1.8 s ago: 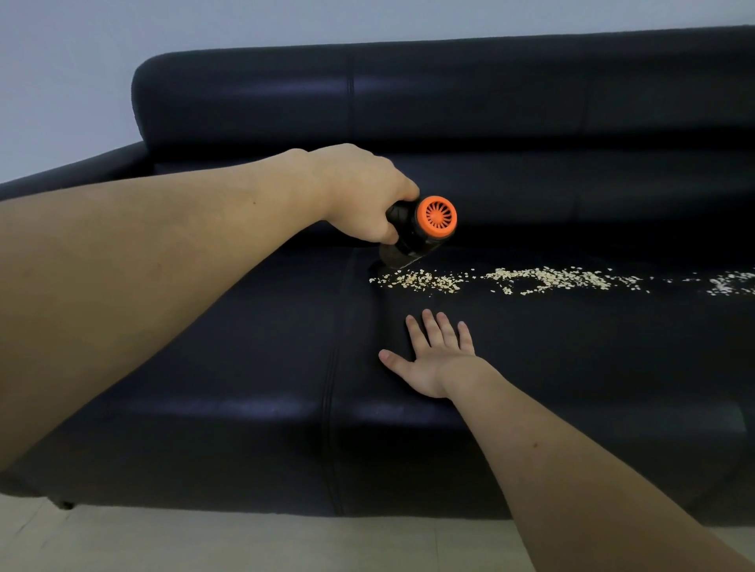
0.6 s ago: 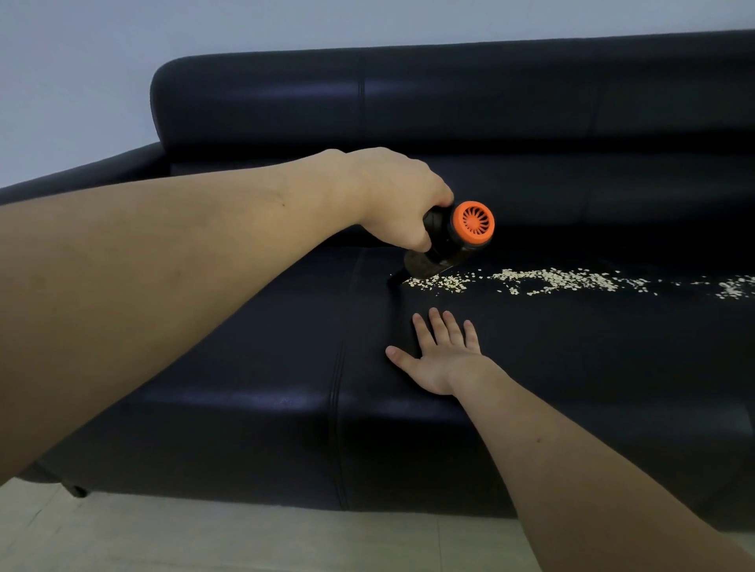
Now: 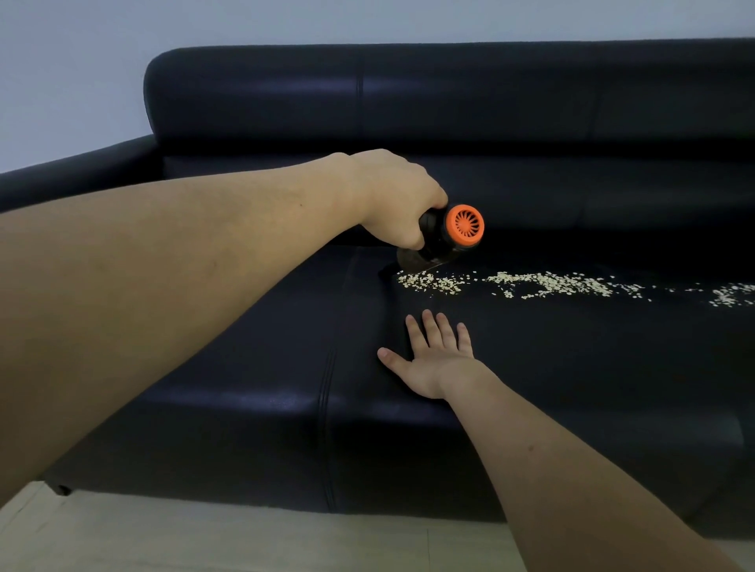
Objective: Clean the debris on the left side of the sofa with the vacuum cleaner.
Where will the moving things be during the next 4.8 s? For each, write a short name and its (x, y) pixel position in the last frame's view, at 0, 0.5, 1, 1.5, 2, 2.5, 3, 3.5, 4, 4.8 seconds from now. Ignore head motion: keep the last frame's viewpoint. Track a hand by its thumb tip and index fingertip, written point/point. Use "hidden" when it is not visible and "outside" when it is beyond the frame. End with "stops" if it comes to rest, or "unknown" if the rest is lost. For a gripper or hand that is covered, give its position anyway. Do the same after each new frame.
black and orange handheld vacuum cleaner: (442, 241) (451, 233) (464, 226) (482, 222) (512, 220) (479, 214) (506, 221) (521, 225) (542, 227) (555, 235)
left hand: (425, 234)/(423, 216) (436, 227)/(437, 209) (450, 224)/(452, 205) (468, 218)/(471, 200) (499, 217)/(499, 199) (469, 214)/(466, 195) (493, 217)/(492, 201) (508, 224)/(504, 208) (532, 227)/(526, 203) (544, 233)/(538, 210)
right hand: (381, 349)/(411, 314) (381, 349)/(411, 314) (381, 349)/(410, 314) (382, 350)/(410, 314) (382, 350)/(411, 314) (382, 351)/(410, 315) (382, 350)/(411, 314) (400, 342)/(419, 310) (445, 343)/(477, 309) (445, 343)/(478, 311)

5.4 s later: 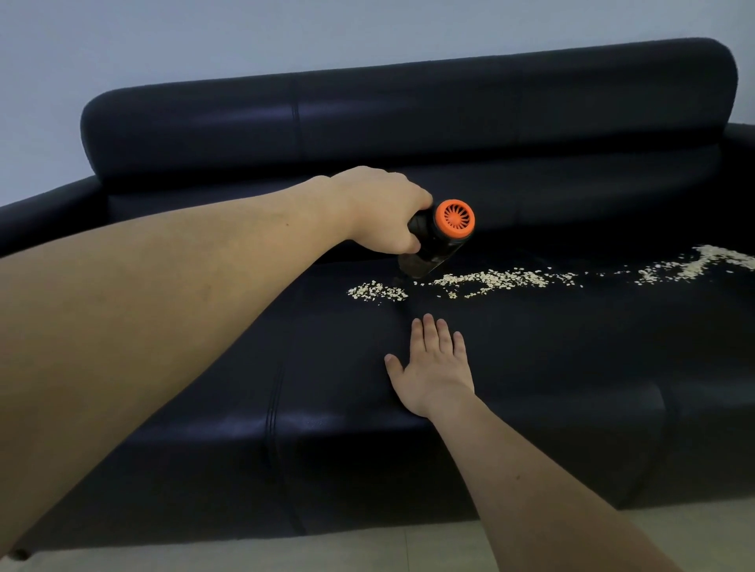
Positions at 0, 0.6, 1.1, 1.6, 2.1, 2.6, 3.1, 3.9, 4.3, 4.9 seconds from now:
black and orange handheld vacuum cleaner: (435, 238) (402, 233) (401, 238) (422, 239) (415, 244) (389, 244) (380, 246) (365, 253) (377, 254) (386, 248)
left hand: (422, 239)/(417, 218) (388, 235)/(382, 215) (389, 239)/(385, 218) (410, 239)/(405, 218) (403, 244)/(400, 220) (376, 245)/(374, 221) (368, 246)/(363, 225) (351, 254)/(342, 233) (359, 256)/(354, 233) (371, 248)/(367, 228)
right hand: (391, 350)/(421, 314) (370, 355)/(389, 319) stops

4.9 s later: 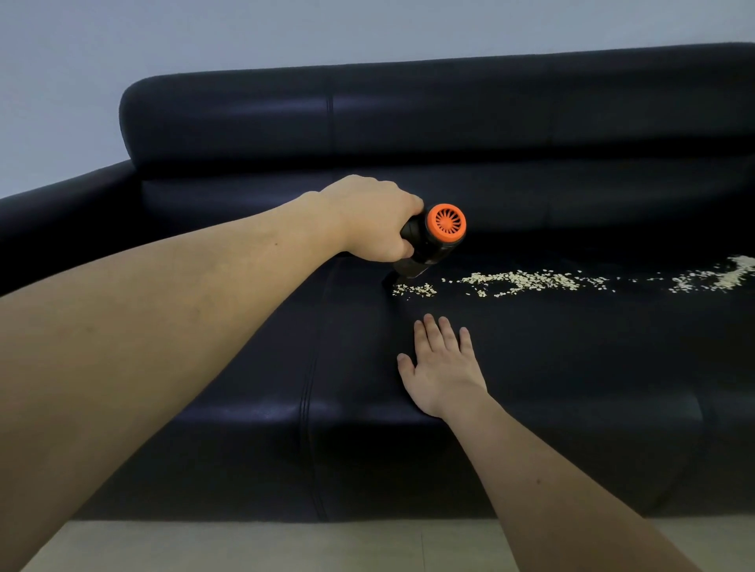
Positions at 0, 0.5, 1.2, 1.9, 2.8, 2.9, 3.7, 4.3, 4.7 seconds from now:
black and orange handheld vacuum cleaner: (428, 242) (437, 243) (435, 247) (450, 244) (459, 240) (461, 241) (457, 240) (462, 240) (465, 239)
left hand: (414, 242)/(410, 221) (425, 243)/(419, 220) (419, 246)/(413, 225) (436, 243)/(430, 221) (445, 240)/(439, 218) (446, 242)/(440, 220) (441, 243)/(432, 221) (447, 243)/(440, 221) (450, 241)/(444, 220)
right hand: (402, 348)/(420, 315) (403, 349)/(420, 316) (403, 348)/(421, 316) (404, 349)/(421, 316) (405, 348)/(436, 314) (409, 345)/(441, 315) (412, 349)/(440, 316) (412, 348)/(439, 316) (438, 343)/(438, 314)

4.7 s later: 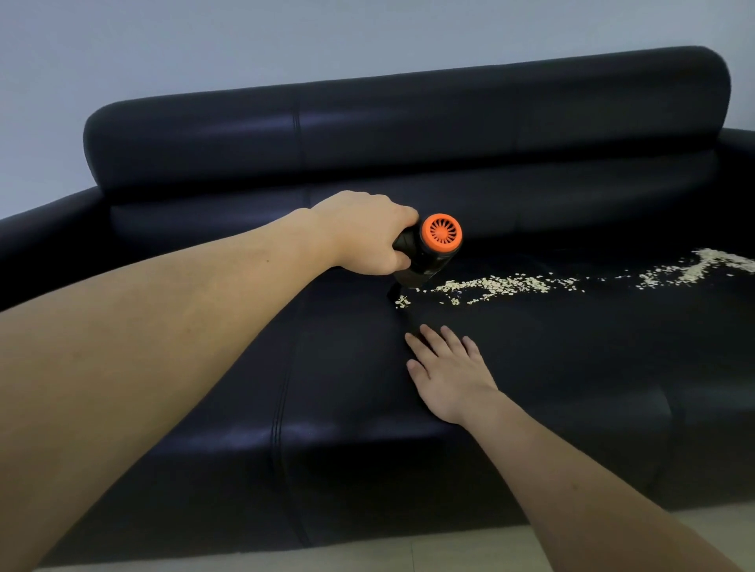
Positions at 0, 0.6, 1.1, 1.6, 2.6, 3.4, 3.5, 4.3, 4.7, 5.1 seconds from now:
black and orange handheld vacuum cleaner: (426, 251) (429, 254) (425, 255) (433, 253) (441, 244) (468, 242) (470, 241) (493, 244) (478, 244) (466, 243)
left hand: (412, 255)/(405, 234) (416, 257)/(406, 236) (409, 259)/(397, 237) (418, 259)/(406, 237) (427, 250)/(418, 230) (456, 248)/(445, 226) (458, 247)/(446, 226) (477, 249)/(466, 230) (463, 250)/(449, 230) (454, 251)/(443, 230)
right hand: (410, 356)/(411, 326) (412, 357)/(435, 322) (413, 357)/(434, 322) (412, 356)/(434, 323) (411, 356)/(432, 321) (451, 344)/(471, 316) stops

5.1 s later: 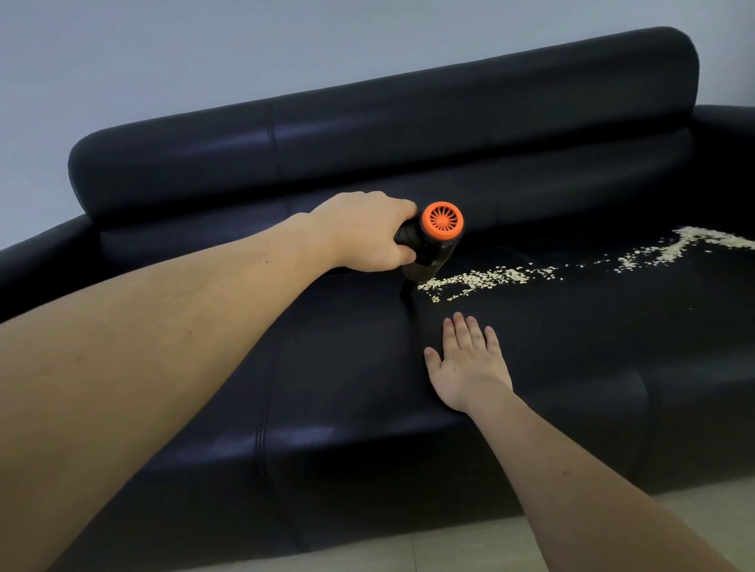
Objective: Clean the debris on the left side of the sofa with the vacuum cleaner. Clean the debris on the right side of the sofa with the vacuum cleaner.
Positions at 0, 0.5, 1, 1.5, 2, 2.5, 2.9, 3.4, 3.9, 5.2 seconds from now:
black and orange handheld vacuum cleaner: (428, 242) (435, 240) (442, 239) (444, 234) (433, 224) (437, 230) (439, 230) (444, 232) (445, 230) (500, 250)
left hand: (416, 250)/(406, 231) (424, 246)/(414, 226) (431, 245)/(420, 227) (430, 244)/(421, 225) (418, 234)/(412, 214) (425, 238)/(418, 215) (426, 240)/(418, 218) (431, 244)/(412, 233) (432, 243)/(416, 229) (484, 257)/(472, 240)
right hand: (431, 343)/(450, 313) (430, 343)/(449, 313) (429, 345)/(450, 314) (428, 342)/(446, 314) (451, 330)/(466, 303) (452, 332)/(465, 305) (455, 335)/(468, 307) (457, 342)/(472, 312) stops

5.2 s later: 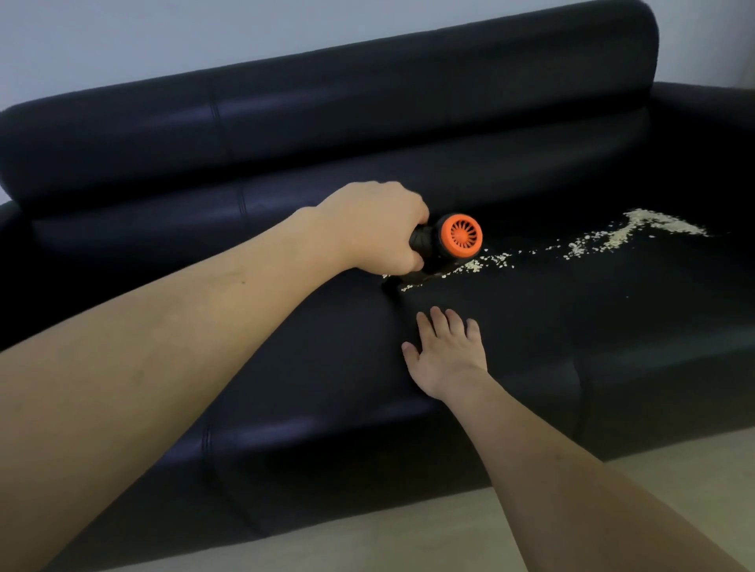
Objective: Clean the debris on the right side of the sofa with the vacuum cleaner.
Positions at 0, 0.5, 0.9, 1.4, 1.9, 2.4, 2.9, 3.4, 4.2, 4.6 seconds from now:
black and orange handheld vacuum cleaner: (439, 249) (439, 199) (448, 226) (444, 229) (445, 227) (439, 226) (439, 221) (450, 227) (466, 233) (476, 239)
left hand: (424, 257)/(413, 237) (428, 205)/(410, 189) (434, 232)/(418, 218) (429, 236)/(413, 222) (433, 235)/(415, 219) (428, 231)/(411, 216) (429, 229)/(412, 214) (438, 234)/(422, 219) (454, 243)/(435, 226) (461, 244)/(446, 230)
right hand: (407, 336)/(421, 306) (432, 312)/(441, 281) (434, 315)/(443, 283) (434, 315)/(443, 284) (433, 316)/(442, 284) (432, 316)/(441, 285) (432, 317)/(440, 286) (435, 316)/(442, 285) (443, 323)/(447, 289) (443, 324)/(447, 290)

